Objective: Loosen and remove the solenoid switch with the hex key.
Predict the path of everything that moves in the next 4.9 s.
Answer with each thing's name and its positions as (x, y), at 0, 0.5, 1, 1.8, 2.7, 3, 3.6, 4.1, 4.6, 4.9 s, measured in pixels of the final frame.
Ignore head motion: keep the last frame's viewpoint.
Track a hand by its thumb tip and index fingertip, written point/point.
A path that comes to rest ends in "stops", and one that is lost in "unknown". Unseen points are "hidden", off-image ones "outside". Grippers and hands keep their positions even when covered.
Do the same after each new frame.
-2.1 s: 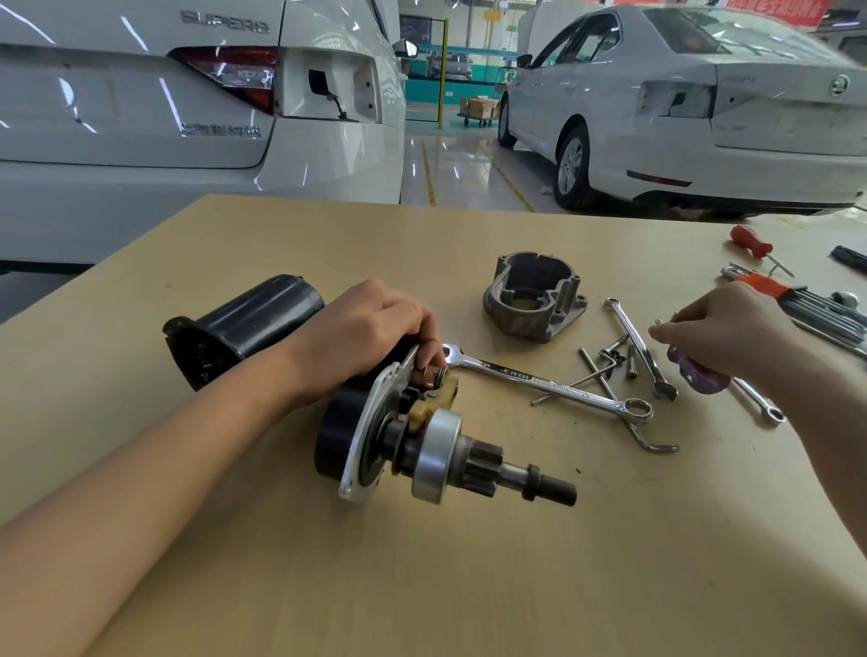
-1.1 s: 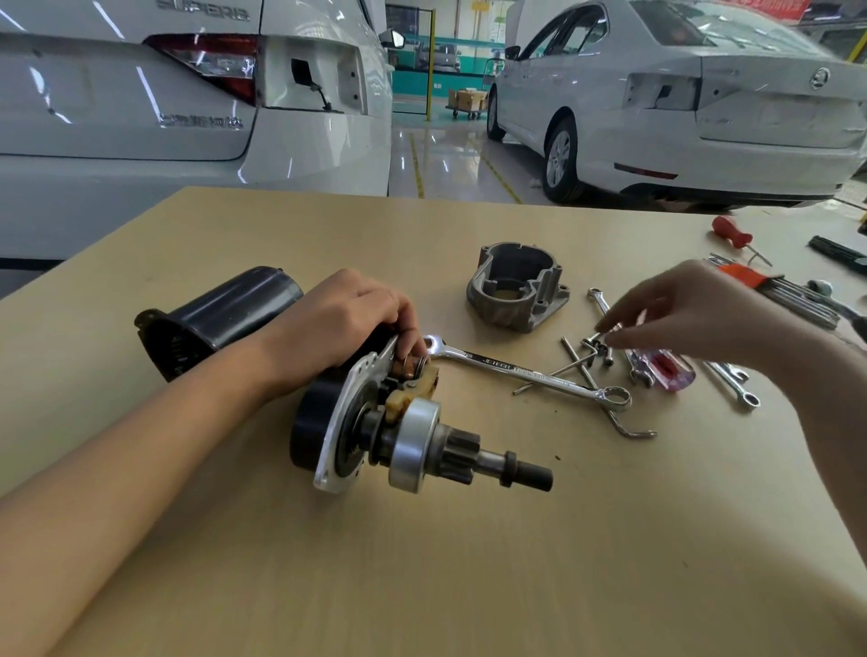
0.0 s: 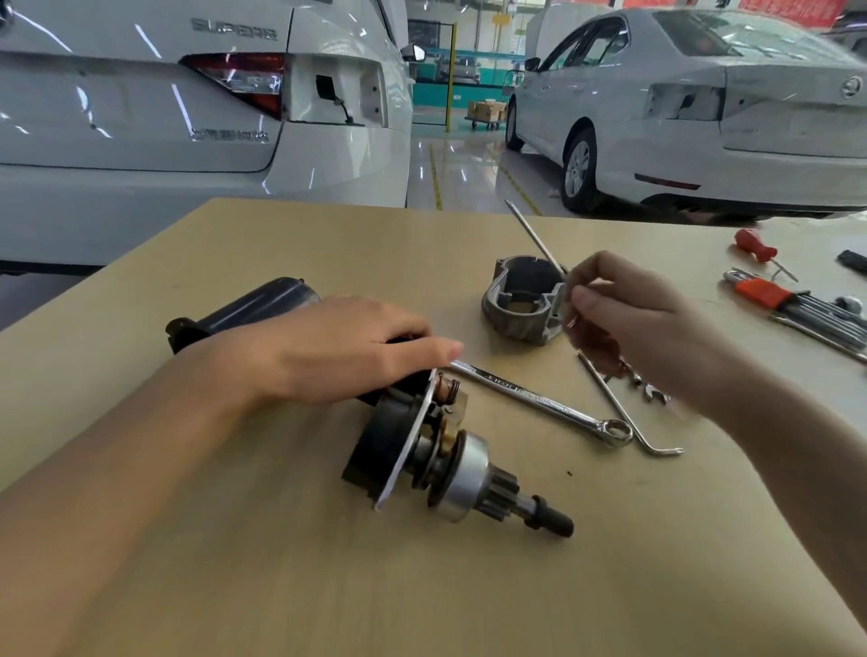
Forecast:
thin silver L-shaped hex key: (545, 249) (483, 339) (472, 352) (480, 332) (505, 299) (514, 298) (536, 296) (496, 309) (476, 307) (476, 307)
starter motor drive assembly with solenoid switch: (420, 439) (401, 436) (391, 434) (405, 356) (431, 372) (415, 377) (408, 373) (412, 375) (419, 382) (419, 382)
left hand: (470, 346)/(433, 376) (462, 361)/(396, 379) (419, 334)/(393, 366) (378, 255)/(378, 252) (375, 255)/(401, 279) (460, 315)/(455, 292) (439, 284)/(444, 293) (433, 280)/(442, 303) (441, 277)/(457, 301) (444, 279)/(459, 293)
right hand: (569, 291)/(565, 303) (503, 370)/(477, 375) (492, 370)/(456, 350) (435, 438)/(431, 374) (465, 392)/(468, 333) (540, 280)/(500, 277) (460, 366)/(457, 357) (455, 359)/(465, 303) (441, 366)/(437, 351) (444, 364)/(440, 349)

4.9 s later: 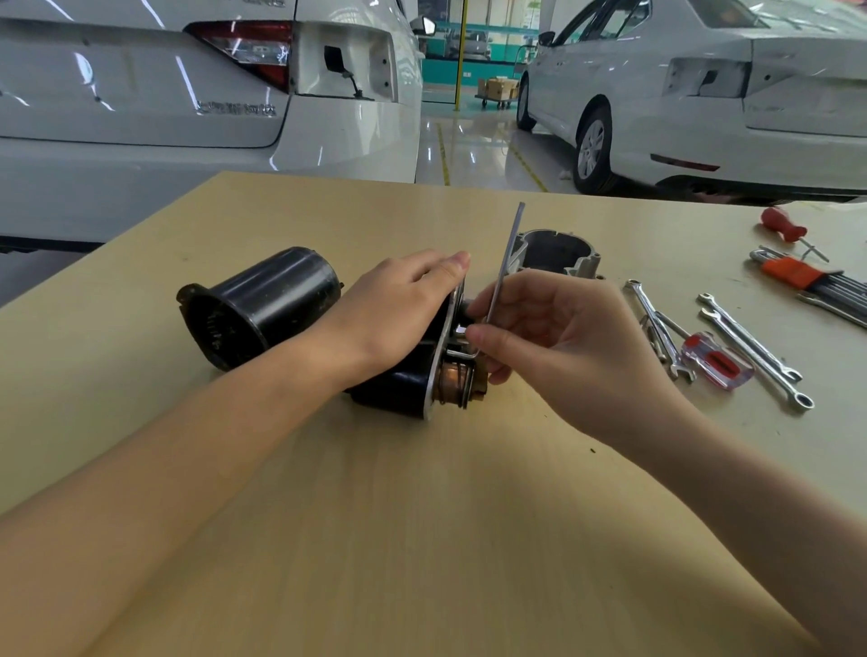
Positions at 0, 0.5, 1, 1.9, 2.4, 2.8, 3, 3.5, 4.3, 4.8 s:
thin silver L-shaped hex key: (503, 275) (505, 275) (502, 278) (527, 293) (506, 282) (507, 282) (502, 282) (493, 298) (482, 346) (473, 392)
left hand: (467, 248)/(480, 265) (467, 247)/(478, 268) (468, 248)/(477, 278) (472, 249)/(481, 274) (469, 248)/(482, 274) (471, 248)/(483, 273) (471, 248)/(485, 282) (469, 249)/(480, 287) (469, 245)/(482, 273) (466, 246)/(478, 259)
right hand: (467, 336)/(463, 320) (467, 339)/(465, 323) (465, 342)/(469, 329) (464, 348)/(482, 325) (465, 349)/(470, 327) (459, 344)/(470, 321) (464, 345)/(475, 325) (472, 348)/(466, 356) (472, 373)/(426, 338) (513, 361)/(476, 370)

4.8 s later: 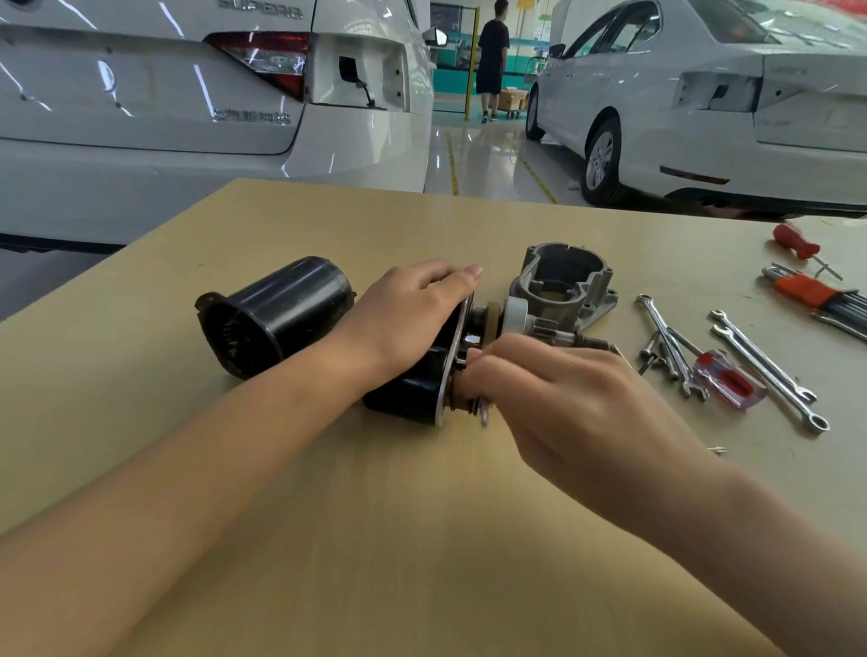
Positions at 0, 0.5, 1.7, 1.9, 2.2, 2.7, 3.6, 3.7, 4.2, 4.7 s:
thin silver L-shaped hex key: (484, 406) (465, 448) (506, 290) (499, 285) (481, 326) (454, 420) (513, 291) (511, 291) (492, 284) (442, 444)
right hand: (524, 376)/(487, 384) (489, 395)/(472, 404) (486, 325)/(476, 303) (481, 329)/(474, 300) (476, 349)/(466, 330) (479, 382)/(458, 374) (494, 328)/(489, 315) (491, 328)/(486, 315) (477, 325)/(473, 302) (487, 377)/(464, 377)

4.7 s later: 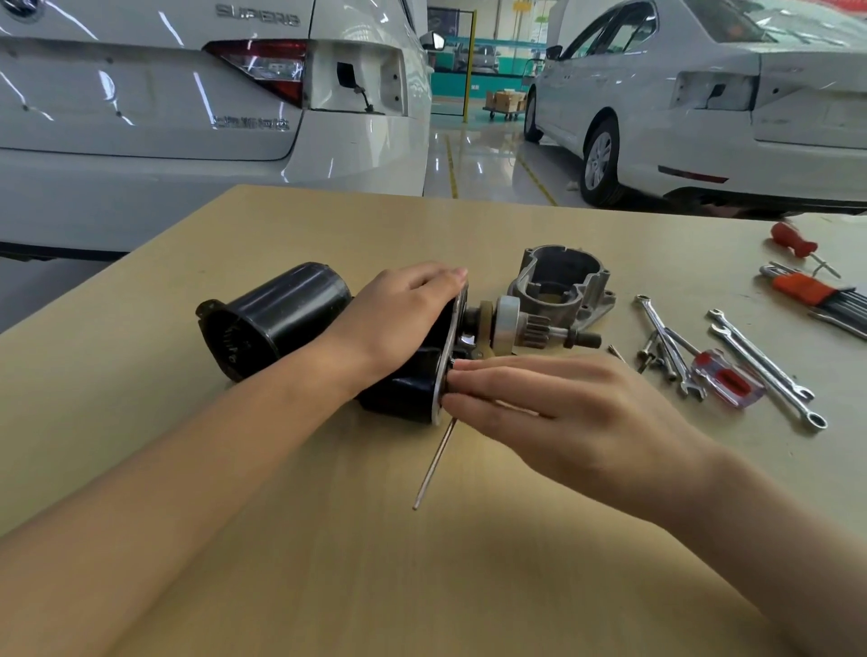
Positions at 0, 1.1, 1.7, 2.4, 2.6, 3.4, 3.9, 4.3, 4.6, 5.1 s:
thin silver L-shaped hex key: (440, 447) (503, 292) (500, 290) (455, 438) (530, 288) (499, 289) (440, 446) (521, 287) (503, 294) (502, 292)
left hand: (462, 260)/(479, 268) (473, 274)/(483, 279) (476, 275)/(491, 289) (474, 277)/(491, 281) (474, 277)/(488, 283) (475, 276)/(488, 285) (475, 278)/(489, 282) (474, 276)/(491, 286) stops
right hand: (484, 380)/(461, 380) (487, 333)/(482, 316) (479, 334)/(481, 314) (487, 372)/(468, 370) (505, 328)/(500, 305) (478, 335)/(479, 317) (486, 383)/(470, 378) (500, 334)/(499, 314) (491, 337)/(485, 322) (487, 333)/(481, 318)

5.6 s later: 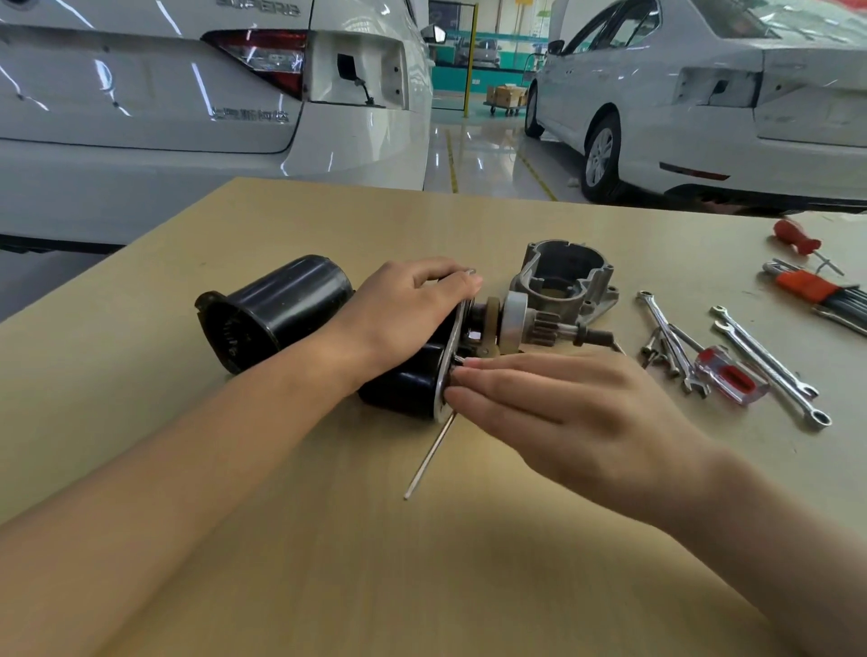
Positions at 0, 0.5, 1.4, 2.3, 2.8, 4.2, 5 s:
thin silver L-shaped hex key: (438, 440) (527, 283) (507, 287) (520, 284) (506, 288) (501, 286) (459, 358)
right hand: (487, 379)/(465, 374) (507, 327)/(500, 309) (490, 330)/(485, 314) (499, 331)/(496, 311) (492, 332)/(485, 314) (485, 330)/(484, 312) (473, 357)/(462, 346)

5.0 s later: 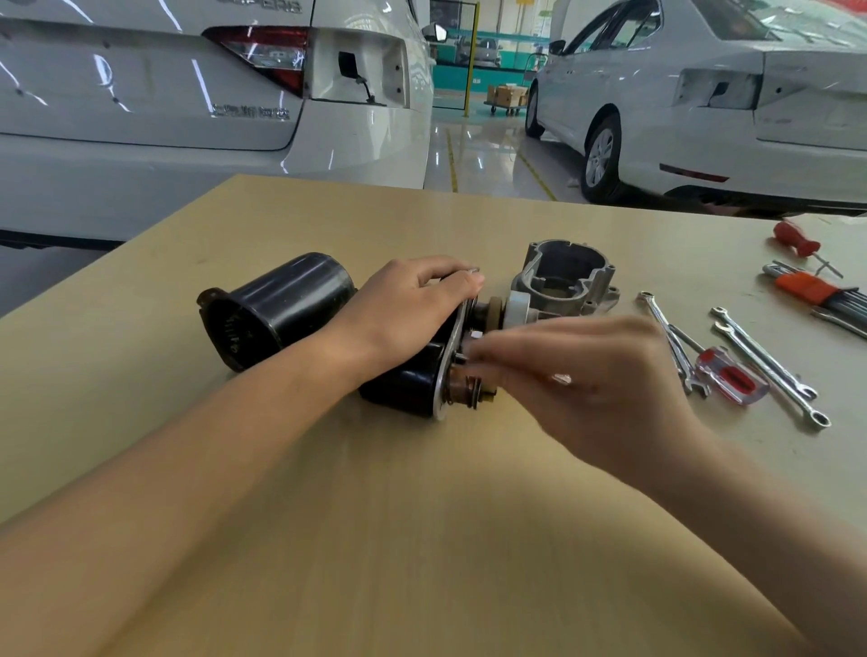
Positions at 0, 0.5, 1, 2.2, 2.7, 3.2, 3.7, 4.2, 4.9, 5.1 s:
thin silver L-shaped hex key: (463, 356) (509, 305) (505, 283) (516, 284) (506, 285) (512, 300) (509, 321) (513, 288) (512, 292) (494, 298)
right hand: (478, 355)/(467, 344) (499, 329)/(494, 317) (487, 325)/(488, 310) (497, 329)/(492, 313) (489, 328)/(485, 313) (479, 349)/(481, 339) (490, 343)/(485, 338) (489, 334)/(488, 318) (489, 335)/(492, 328) (469, 344)/(480, 339)

